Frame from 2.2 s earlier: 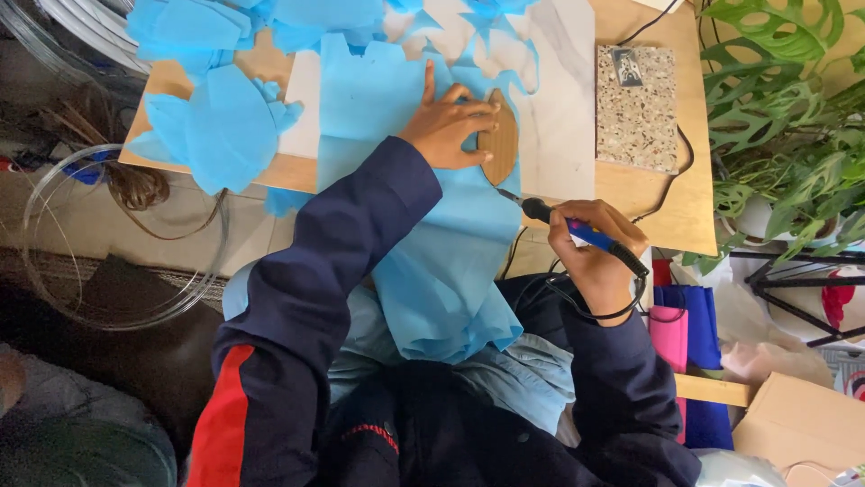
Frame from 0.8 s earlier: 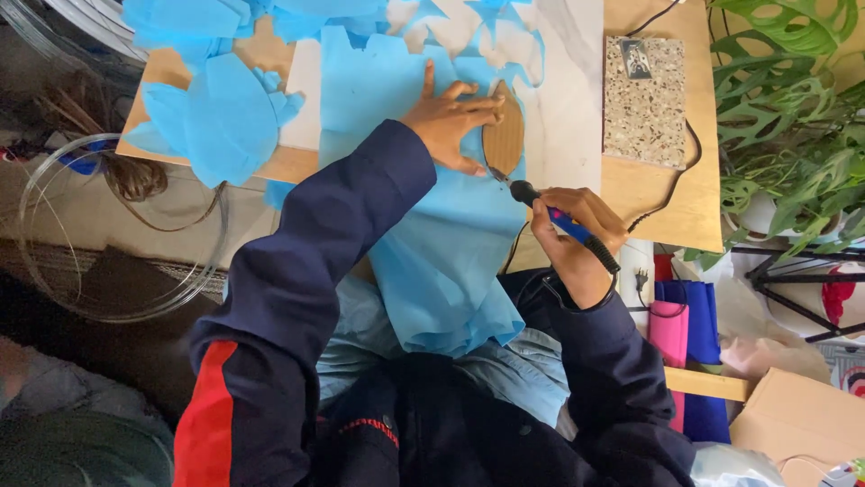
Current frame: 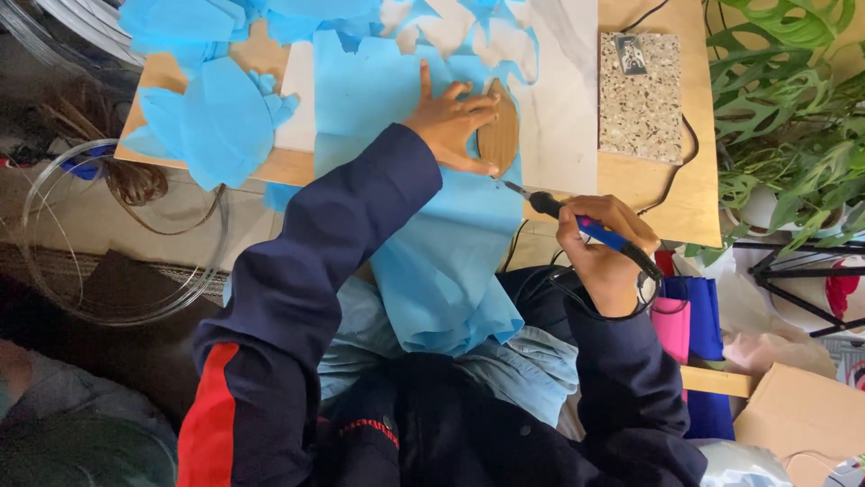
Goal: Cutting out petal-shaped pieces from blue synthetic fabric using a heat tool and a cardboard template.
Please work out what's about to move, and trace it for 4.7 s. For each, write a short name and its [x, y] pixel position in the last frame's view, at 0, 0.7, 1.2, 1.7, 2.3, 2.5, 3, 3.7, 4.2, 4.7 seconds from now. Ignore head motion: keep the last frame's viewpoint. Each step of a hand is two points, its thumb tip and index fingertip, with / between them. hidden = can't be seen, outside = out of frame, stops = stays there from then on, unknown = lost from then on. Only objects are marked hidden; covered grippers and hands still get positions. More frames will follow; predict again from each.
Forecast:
blue and black soldering iron: [584, 225] [660, 200] [657, 88] [639, 97] [632, 94] stops
left hand: [498, 176]/[495, 115] [503, 202]/[496, 115] [508, 197]/[498, 118] [500, 145]/[494, 115] [499, 143]/[499, 117] [500, 140]/[500, 120] [503, 139]/[499, 119] [501, 148]/[499, 124] stops
right hand: [565, 204]/[569, 213] [648, 177]/[651, 179] [655, 85]/[649, 80] [668, 99]/[641, 85] [526, 95]/[527, 99] [527, 105]/[524, 114] [531, 103]/[526, 109] [521, 179]/[527, 189] [511, 172]/[525, 159] [515, 173]/[527, 160]

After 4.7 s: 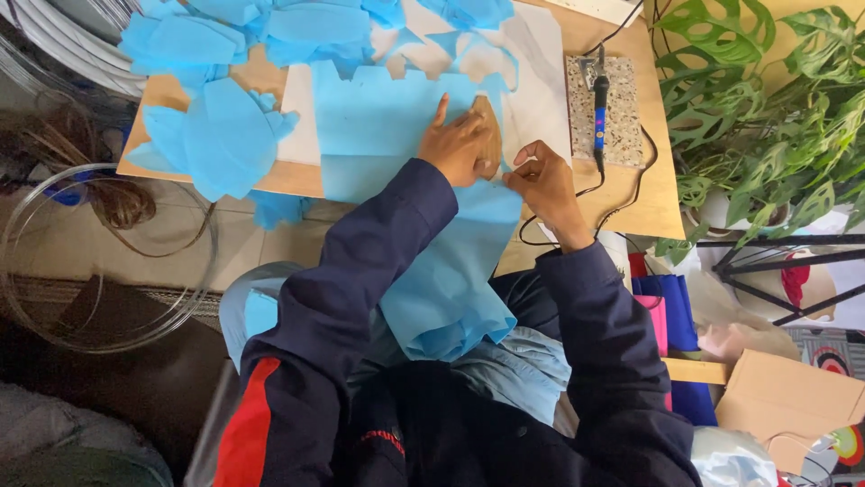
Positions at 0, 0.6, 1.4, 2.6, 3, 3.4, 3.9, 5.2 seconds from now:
blue and black soldering iron: [599, 108] [604, 107] [576, 178] [552, 187] [544, 191] [541, 199] [625, 143] [601, 111]
right hand: [506, 177]/[515, 165] [607, 119]/[607, 127] [578, 177]/[587, 170] [543, 185]/[552, 174] [538, 192]/[544, 180] [533, 198]/[537, 188] [618, 148]/[621, 143] [521, 131]/[525, 120]

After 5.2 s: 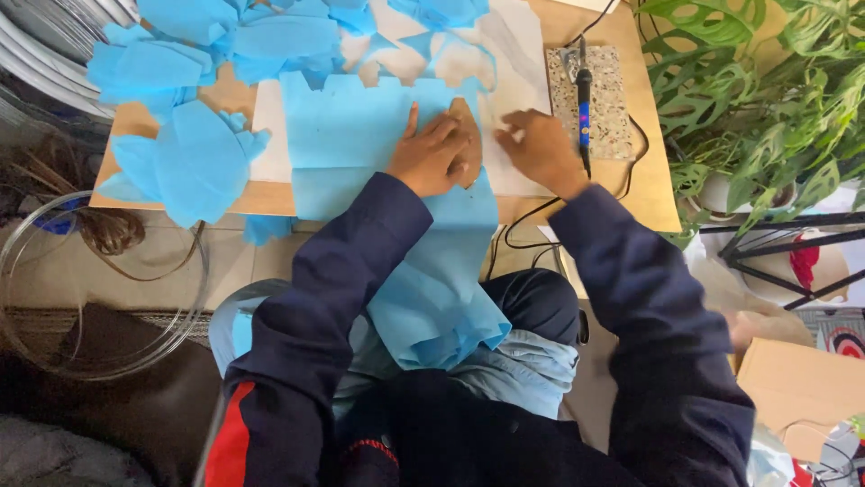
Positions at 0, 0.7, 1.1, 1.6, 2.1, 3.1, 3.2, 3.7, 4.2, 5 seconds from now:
petal-shaped cardboard template: [465, 142] [465, 142] [465, 142] [465, 142] [465, 142] [459, 147] [459, 146] [460, 147] [500, 132] [466, 291]
large blue fabric sheet: [412, 223] [406, 224] [405, 223] [405, 225] [397, 224] [370, 244] stops
left hand: [467, 165]/[464, 143] [465, 164]/[463, 146] [461, 163]/[461, 150] [464, 168]/[463, 147] [463, 167]/[462, 151] [435, 172]/[427, 132] [435, 172]/[426, 131] [436, 170]/[428, 131] [437, 171]/[428, 134] [438, 269]/[446, 256]
right hand: [498, 133]/[502, 122] [499, 139]/[500, 150] [468, 199]/[489, 207] [497, 191]/[501, 202] [499, 202]/[505, 211] [469, 151]/[464, 135] [473, 138]/[465, 123] [438, 126]/[477, 112] [487, 115]/[496, 83] [452, 283]/[464, 253]

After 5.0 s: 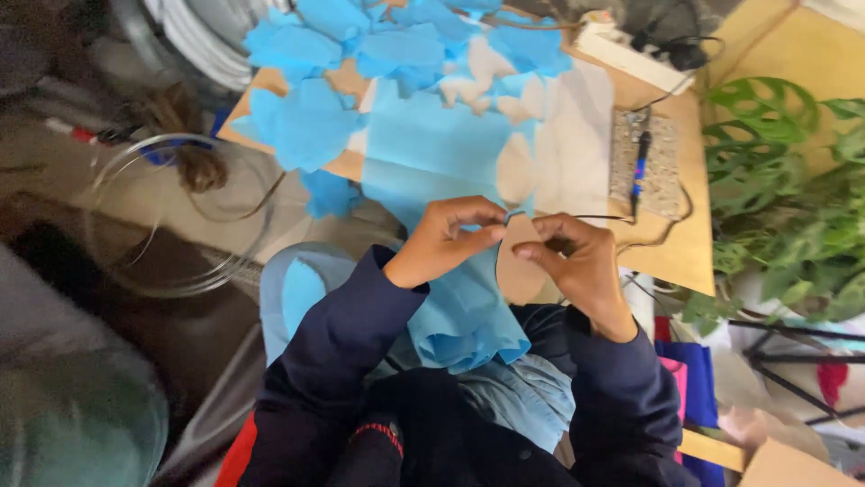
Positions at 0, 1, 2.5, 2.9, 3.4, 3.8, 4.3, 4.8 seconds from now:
petal-shaped cardboard template: [520, 260] [471, 312] [457, 326] [454, 327] [381, 359] [400, 339] stops
single blue fabric petal: [512, 215] [430, 279] [302, 295] [300, 304] hidden hidden hidden hidden
bunch of blue fabric petals: [301, 294] [301, 294] [301, 294] [301, 294] [305, 301] [360, 290] [404, 285] [385, 284]
left hand: [505, 230]/[514, 222] [418, 260]/[401, 242] [308, 347]/[297, 324] [319, 363]/[309, 354] [320, 305]/[278, 301] [352, 286]/[358, 295] [391, 273]/[400, 291] [373, 276]/[382, 289]
right hand: [509, 252]/[524, 232] [491, 317]/[493, 327] [472, 350]/[468, 344] [469, 350]/[469, 343] [403, 366]/[402, 348] [429, 335]/[429, 319] [449, 299]/[436, 289] [433, 311]/[421, 300]

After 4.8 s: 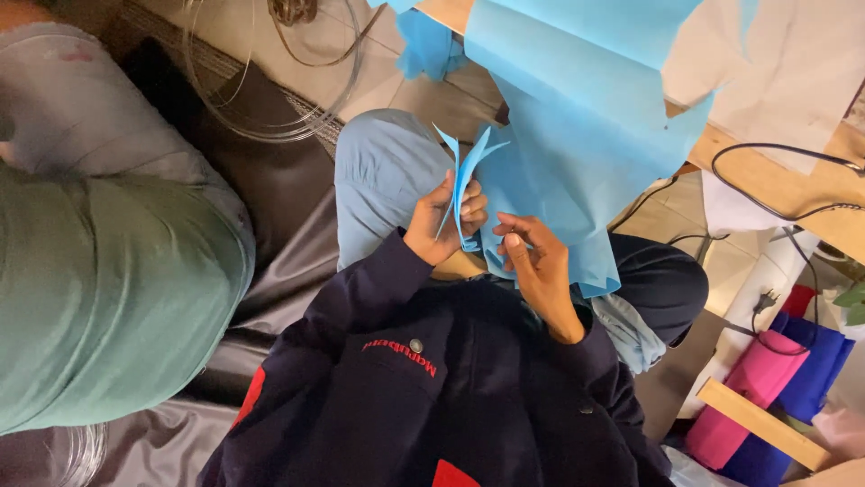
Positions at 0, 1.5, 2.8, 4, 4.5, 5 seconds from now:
bunch of blue fabric petals: [464, 183] [468, 193] [493, 207] [477, 211] stops
left hand: [451, 170]/[459, 188] [455, 176]/[465, 201] [476, 195]/[497, 183] [478, 201]/[482, 199] [465, 196]/[476, 178] [462, 188]/[475, 178]
right hand: [513, 233]/[501, 215] [521, 217]/[510, 199] [504, 193]/[511, 216] [491, 220]/[496, 221] [465, 228]/[479, 218] [473, 216]/[489, 223]

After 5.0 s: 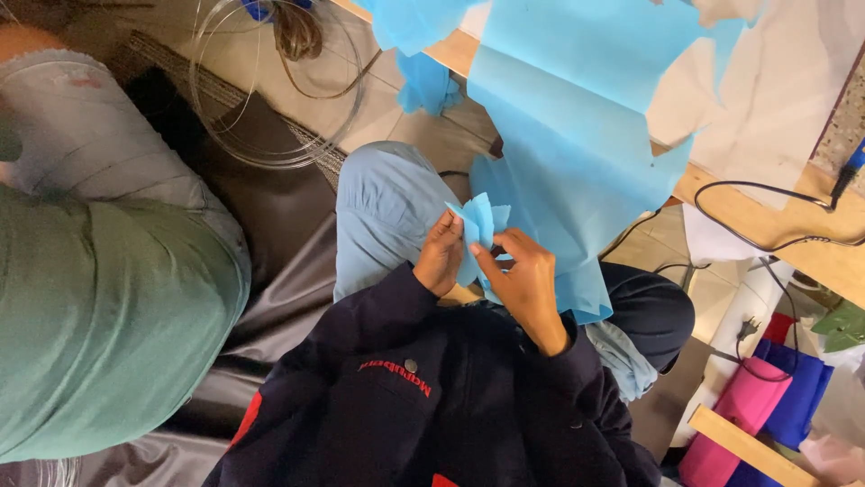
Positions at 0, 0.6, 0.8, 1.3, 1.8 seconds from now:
bunch of blue fabric petals: [477, 234] [476, 236] [478, 239] [496, 236] [484, 242]
left hand: [460, 216]/[472, 207] [460, 220]/[465, 219] [463, 220]/[467, 226] [474, 224]/[469, 233] [476, 232]/[485, 223]
right hand: [474, 243]/[489, 251] [471, 245]/[496, 269] [481, 244]/[503, 271] [507, 233]/[519, 267] [487, 241]/[505, 262]

